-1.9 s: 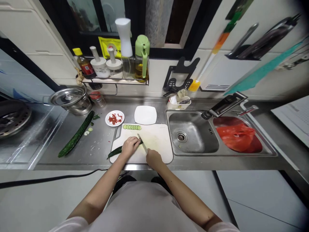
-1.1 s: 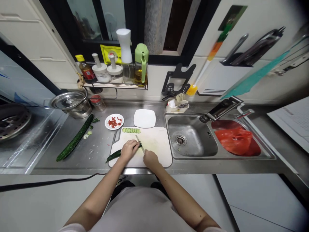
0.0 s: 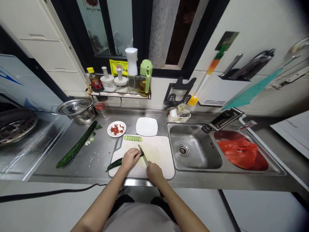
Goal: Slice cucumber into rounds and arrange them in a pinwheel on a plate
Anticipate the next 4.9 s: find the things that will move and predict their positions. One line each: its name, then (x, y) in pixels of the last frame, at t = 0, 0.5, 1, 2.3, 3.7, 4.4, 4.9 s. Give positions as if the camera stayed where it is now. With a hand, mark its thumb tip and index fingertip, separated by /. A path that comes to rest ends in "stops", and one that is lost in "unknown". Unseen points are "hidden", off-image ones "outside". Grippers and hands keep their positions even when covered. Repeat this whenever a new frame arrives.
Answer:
kitchen knife with black handle: (145, 160) (143, 154) (143, 155) (153, 161) (160, 161) (161, 160) (160, 158)
round cucumber slice: hidden hidden hidden (138, 147) (142, 139) stops
left hand: (140, 153)/(141, 154) (140, 153)/(141, 153) (140, 153)/(141, 154) (137, 149)/(138, 146) (139, 139)/(141, 137) (140, 143)/(139, 142) (131, 162)/(133, 153)
right hand: (150, 167)/(148, 166) (146, 160)/(145, 159) (147, 161)/(145, 159) (158, 166)/(155, 162) (164, 166)/(163, 158) (165, 166)/(163, 159) (163, 161)/(162, 156)

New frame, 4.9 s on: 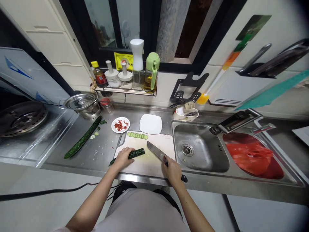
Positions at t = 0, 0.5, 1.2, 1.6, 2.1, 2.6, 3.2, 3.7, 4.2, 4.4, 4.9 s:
kitchen knife with black handle: (162, 157) (162, 156) (160, 156) (160, 156) (160, 155) (162, 155) (165, 157) (166, 158) (154, 160) (153, 160) (151, 159)
cut cucumber: (128, 156) (116, 151) (100, 145) stops
round cucumber slice: (146, 137) (146, 137) (146, 137) (146, 137) (146, 137) (146, 137) (146, 137) (145, 139) (139, 146) stops
left hand: (133, 159)/(135, 151) (121, 152)/(122, 144) (106, 145)/(105, 139) (106, 145)/(105, 138) (114, 144)/(111, 137) (140, 141)/(140, 138) (146, 138)/(145, 134) (143, 138)/(144, 137) (136, 144)/(138, 144) stops
right hand: (166, 161)/(165, 155) (166, 161)/(165, 156) (163, 161)/(163, 155) (162, 161)/(163, 155) (162, 160)/(163, 154) (164, 161)/(164, 155) (167, 162)/(168, 157) (168, 162)/(168, 158) (158, 163)/(158, 165) (157, 163)/(157, 164) (159, 166)/(156, 164)

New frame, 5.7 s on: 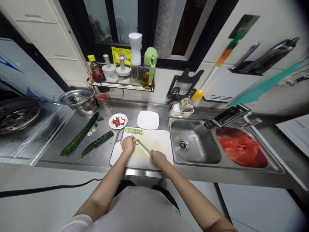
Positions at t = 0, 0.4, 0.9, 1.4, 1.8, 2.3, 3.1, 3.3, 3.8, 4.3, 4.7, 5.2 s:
kitchen knife with black handle: (149, 151) (150, 153) (148, 153) (149, 154) (149, 153) (153, 155) (158, 153) (158, 153) (158, 153) (159, 154) (155, 155) (153, 154)
round cucumber slice: (137, 142) (137, 142) (137, 142) (138, 142) (138, 143) (138, 142) (127, 135) stops
round cucumber slice: (141, 132) (141, 132) (141, 132) (141, 132) (141, 132) (141, 132) (141, 132) (141, 132) (141, 132) (142, 132) (139, 139) (140, 143)
left hand: (134, 140)/(135, 140) (136, 141)/(135, 140) (136, 141)/(135, 140) (135, 142)/(136, 140) (135, 142)/(136, 141) (136, 142)/(137, 140) (125, 135)/(125, 136) (124, 136)/(124, 135) (141, 132)/(140, 130) (140, 133)/(142, 131) (139, 139)/(140, 139) (136, 141)/(138, 141)
right hand: (155, 156)/(152, 155) (156, 158)/(153, 157) (154, 158)/(152, 156) (156, 159)/(152, 157) (155, 158)/(152, 157) (158, 159)/(157, 160) (161, 157)/(160, 158) (161, 157)/(160, 158) (162, 157)/(161, 159) (162, 158)/(162, 160) (159, 159)/(158, 160) (158, 159)/(157, 159)

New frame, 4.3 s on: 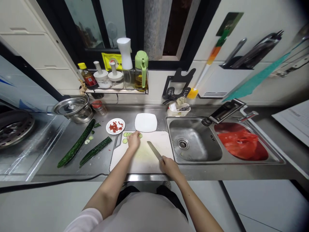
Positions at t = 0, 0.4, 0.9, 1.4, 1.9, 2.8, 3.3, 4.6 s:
kitchen knife with black handle: (159, 156) (155, 158) (153, 157) (152, 157) (151, 156) (151, 157) (151, 158) (159, 158)
round cucumber slice: (140, 135) (138, 142) (139, 147) stops
left hand: (138, 136)/(140, 134) (137, 143)/(139, 142) (135, 145)/(137, 145) (135, 144)/(137, 145) (135, 145)/(137, 145) (136, 147)/(137, 145) (136, 147)/(137, 145) (139, 146)/(138, 145)
right hand: (163, 160)/(162, 162) (159, 162)/(158, 163) (158, 161)/(157, 162) (159, 161)/(156, 160) (157, 160)/(154, 159) (158, 162)/(155, 161) (158, 162)/(154, 161) (163, 162)/(162, 163)

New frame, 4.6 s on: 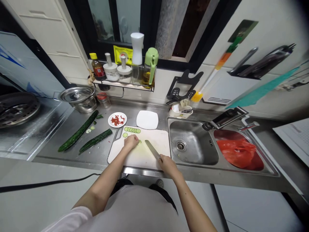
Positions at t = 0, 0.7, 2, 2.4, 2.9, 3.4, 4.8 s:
kitchen knife with black handle: (156, 155) (155, 154) (156, 154) (156, 154) (153, 154) (149, 156) (147, 153)
round cucumber slice: (140, 142) (125, 136) stops
round cucumber slice: (139, 131) (139, 131) (139, 131) (139, 133) (138, 141) stops
left hand: (139, 141)/(138, 141) (123, 136)/(123, 137) (137, 131)/(138, 129) (135, 132)/(138, 131) (135, 139)/(137, 139) stops
right hand: (161, 159)/(159, 160) (158, 158)/(158, 159) (160, 159)/(158, 160) (160, 159)/(158, 160) (155, 158)/(156, 158) (153, 161)/(152, 160) (153, 159)/(150, 156)

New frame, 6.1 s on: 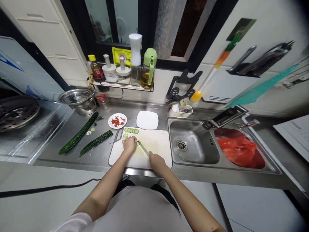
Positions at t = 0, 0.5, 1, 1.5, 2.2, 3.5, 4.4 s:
kitchen knife with black handle: (147, 153) (147, 153) (148, 153) (150, 155) (152, 156) stops
round cucumber slice: (138, 142) (138, 143) (138, 143) (139, 144) (126, 140) (123, 140) (123, 140)
round cucumber slice: (137, 131) (137, 131) (137, 131) (137, 131) (137, 131) (137, 131) (139, 144)
left hand: (134, 141)/(136, 141) (135, 142)/(137, 141) (134, 141)/(137, 140) (136, 142)/(138, 142) (123, 140)/(124, 139) (136, 132)/(137, 130) (136, 142)/(138, 142)
right hand: (153, 159)/(150, 156) (153, 160)/(150, 157) (155, 158)/(151, 156) (157, 161)/(153, 159) (156, 161)/(155, 161) (156, 160)/(154, 160) (158, 161)/(156, 162)

